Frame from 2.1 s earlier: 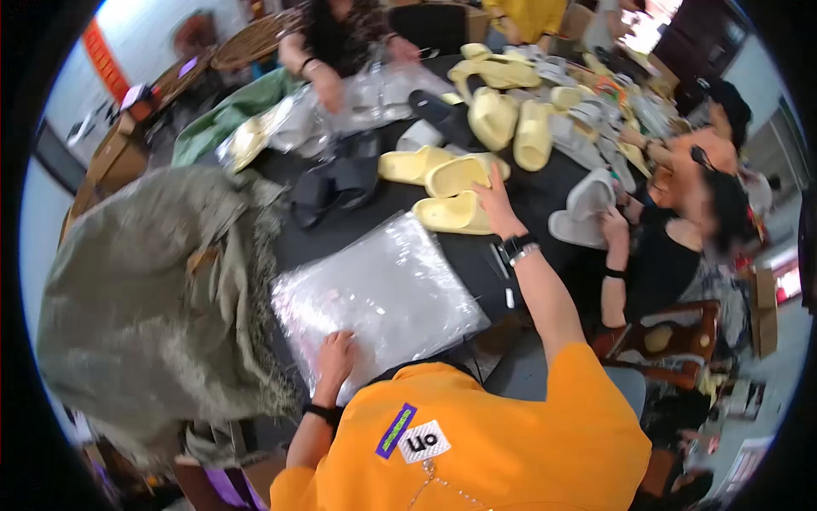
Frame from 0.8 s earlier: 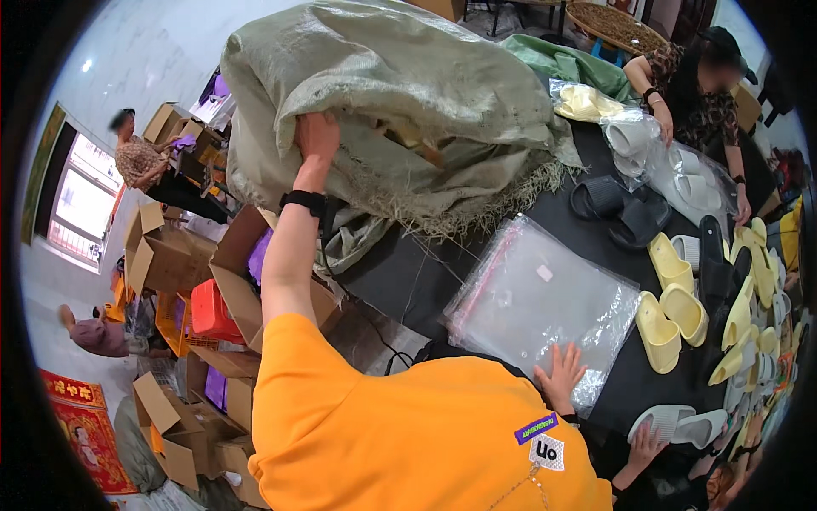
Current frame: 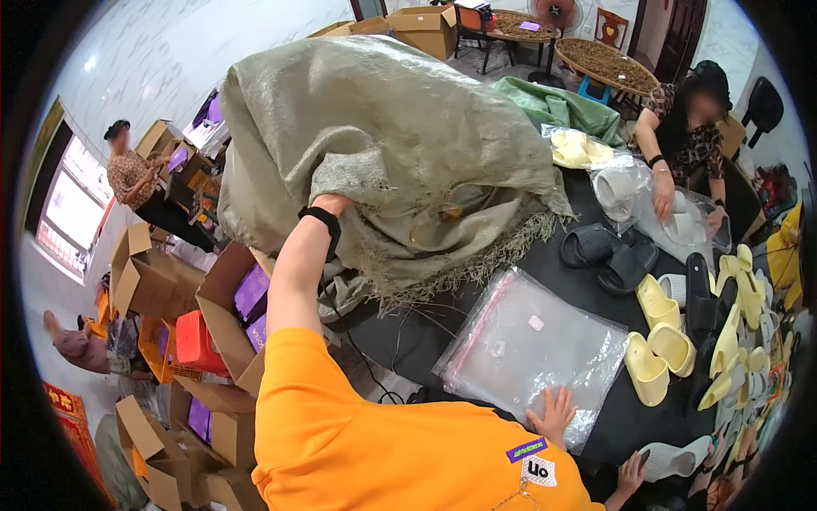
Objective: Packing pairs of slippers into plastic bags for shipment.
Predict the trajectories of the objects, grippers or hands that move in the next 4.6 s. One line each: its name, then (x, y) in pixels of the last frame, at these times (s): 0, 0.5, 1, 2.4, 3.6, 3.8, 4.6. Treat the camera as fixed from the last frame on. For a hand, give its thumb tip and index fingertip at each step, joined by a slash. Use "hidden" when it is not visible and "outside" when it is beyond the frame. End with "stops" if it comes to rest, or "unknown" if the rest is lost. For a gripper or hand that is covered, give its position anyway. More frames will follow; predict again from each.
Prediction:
large green woven sack: (389, 160) (381, 156) (388, 162) (494, 159) (385, 168) stops
pair of white slippers: hidden hidden hidden hidden (565, 304) (584, 327) (567, 358)
clear plastic bag: hidden hidden hidden hidden (581, 291) (593, 314) (564, 348)
left hand: (358, 172)/(357, 155) (274, 182)/(270, 165) (303, 190)/(300, 172) (552, 275)/(568, 256) (521, 300)/(535, 238) (543, 322)/(543, 272) (531, 287)/(556, 254)

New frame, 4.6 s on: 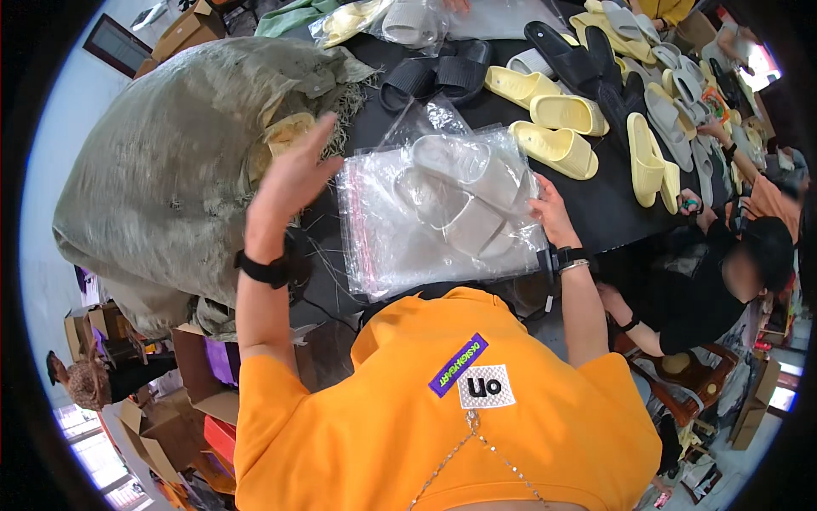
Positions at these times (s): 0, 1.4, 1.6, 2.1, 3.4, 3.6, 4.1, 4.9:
pair of white slippers: (465, 192) (450, 200) (456, 201) (456, 198) (452, 209) (449, 217) (441, 221) (432, 224)
clear plastic bag: (453, 185) (438, 193) (446, 192) (450, 191) (446, 209) (443, 214) (438, 211) (442, 216)
left hand: (336, 159)/(333, 114) (354, 166)/(358, 151) (387, 170)/(384, 172) (409, 168)/(408, 158) (451, 215)/(463, 203) (445, 226)/(457, 214) (434, 234)/(444, 220) (427, 234)/(435, 215)
right hand: (530, 202)/(531, 176) (497, 242)/(499, 220) (503, 256)/(508, 235) (491, 269)/(497, 241) (528, 220)/(532, 208) (525, 196)/(527, 189) (524, 171)/(527, 167) (534, 190)/(535, 186)

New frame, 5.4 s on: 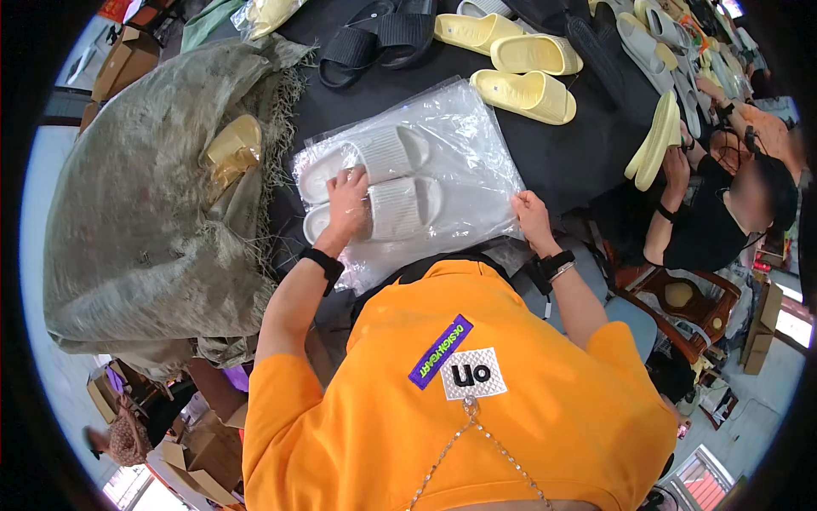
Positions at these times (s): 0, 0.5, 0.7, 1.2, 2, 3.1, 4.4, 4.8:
pair of white slippers: (373, 185) (385, 196) (392, 183) (405, 176) (403, 167) (333, 195) (379, 155) (321, 186)
clear plastic bag: (415, 181) (409, 185) (402, 176) (406, 169) (392, 171) (413, 178) stops
left hand: (366, 199)/(370, 177) (375, 203)/(386, 186) (391, 191)/(395, 173) (405, 187)/(406, 172) (414, 181)/(416, 161) (326, 205)/(324, 190) (374, 169)/(376, 154) (320, 196)/(317, 183)
right hand: (514, 198)/(514, 199) (501, 169)/(500, 150) (490, 159)/(497, 134) (393, 247)/(373, 240) (370, 265)/(368, 267) (519, 181)/(518, 173) (479, 198)/(481, 183) (482, 195)/(480, 178)

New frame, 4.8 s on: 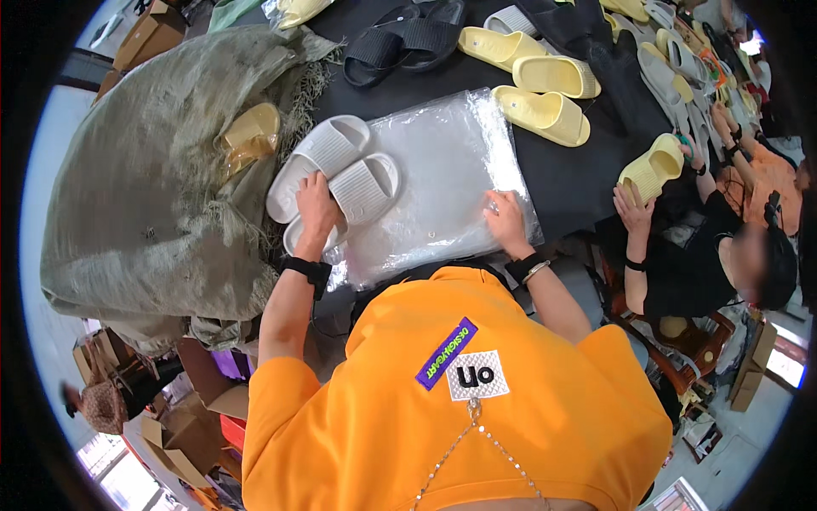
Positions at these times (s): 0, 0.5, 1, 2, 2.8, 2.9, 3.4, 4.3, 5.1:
pair of white slippers: (333, 183) (388, 209) (424, 186) (419, 191) (440, 178) (441, 180) (444, 173) (584, 60) (584, 60)
left hand: (331, 192)/(329, 179) (384, 217)/(389, 204) (419, 197)/(423, 182) (407, 203)/(411, 191) (420, 192)/(431, 174) (426, 194)/(437, 176) (434, 190)/(449, 170) (355, 210)/(356, 197) (256, 146)/(245, 139)
right hand: (490, 209)/(490, 192) (488, 180)/(496, 172) (515, 187)/(515, 188) (452, 248)/(481, 199) (517, 194)/(521, 173) (514, 198)/(522, 169) (498, 197)/(500, 175) (477, 212)/(483, 179) (465, 231)/(469, 202)

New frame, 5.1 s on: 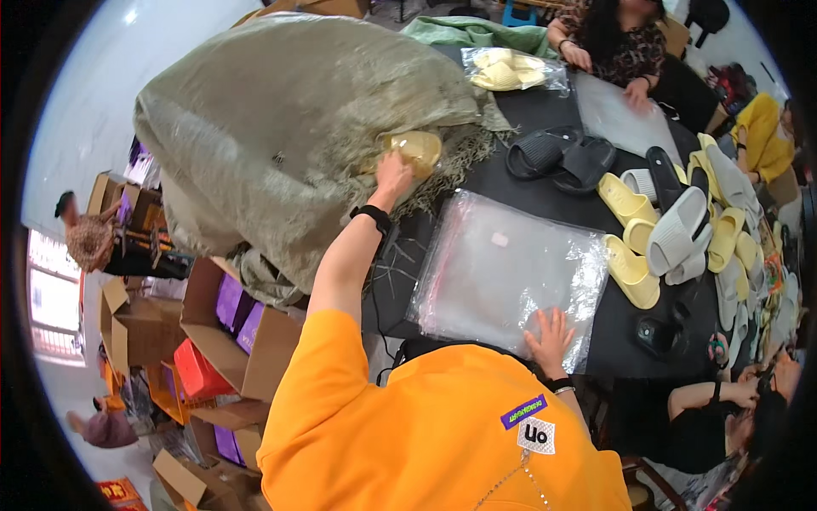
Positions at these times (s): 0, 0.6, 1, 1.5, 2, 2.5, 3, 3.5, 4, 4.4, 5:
pair of yellow slippers: (411, 153) (418, 160) (433, 149) (515, 277) (513, 283) (512, 277) (516, 278) (509, 272) (510, 266) (448, 260) (494, 214)
clear plastic bag: (414, 155) (420, 160) (441, 148) (512, 274) (506, 279) (513, 280) (508, 272) (503, 266) (508, 266) (518, 279) (528, 289)
left hand: (407, 164)/(399, 151) (403, 158)/(391, 155) (418, 144)/(414, 149) (507, 309)/(505, 304) (436, 255)/(433, 248) (446, 262)/(472, 264) (479, 273)/(486, 254) (481, 267)/(499, 246) (506, 273)/(512, 259) (436, 265)/(444, 254) (476, 220)/(477, 203)
right hand: (526, 335)/(541, 313) (526, 339)/(540, 316) (524, 336)/(539, 314) (572, 306)/(553, 298) (561, 318)/(567, 308) (563, 318)/(565, 311) (559, 316)/(563, 309) (556, 313)/(558, 305) (571, 312)/(565, 313) (586, 327)/(581, 327) (571, 338)/(580, 323)

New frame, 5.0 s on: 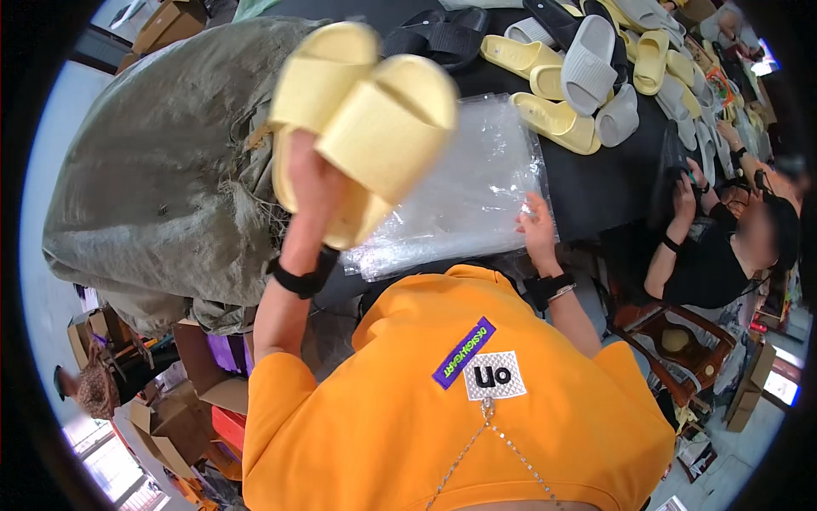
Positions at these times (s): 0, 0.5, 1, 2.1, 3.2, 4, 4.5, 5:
pair of yellow slippers: (357, 132) (394, 187) (448, 162) (439, 205) (362, 148) (470, 176) (466, 161) (366, 142)
clear plastic bag: (453, 185) (444, 184) (435, 182) (428, 184) (447, 186) (434, 184) stops
left hand: (343, 148)/(336, 131) (391, 193)/(389, 184) (451, 168)/(450, 158) (433, 209)/(438, 200) (350, 161)/(348, 146) (468, 182)/(474, 167) (464, 166)/(465, 155) (362, 155)/(361, 143)
right hand: (524, 215)/(526, 195) (509, 222)/(510, 207) (507, 225)/(507, 218) (511, 215)/(508, 209) (541, 222)/(544, 212) (512, 228)/(522, 211) (487, 230)/(502, 203) (482, 234)/(501, 199)

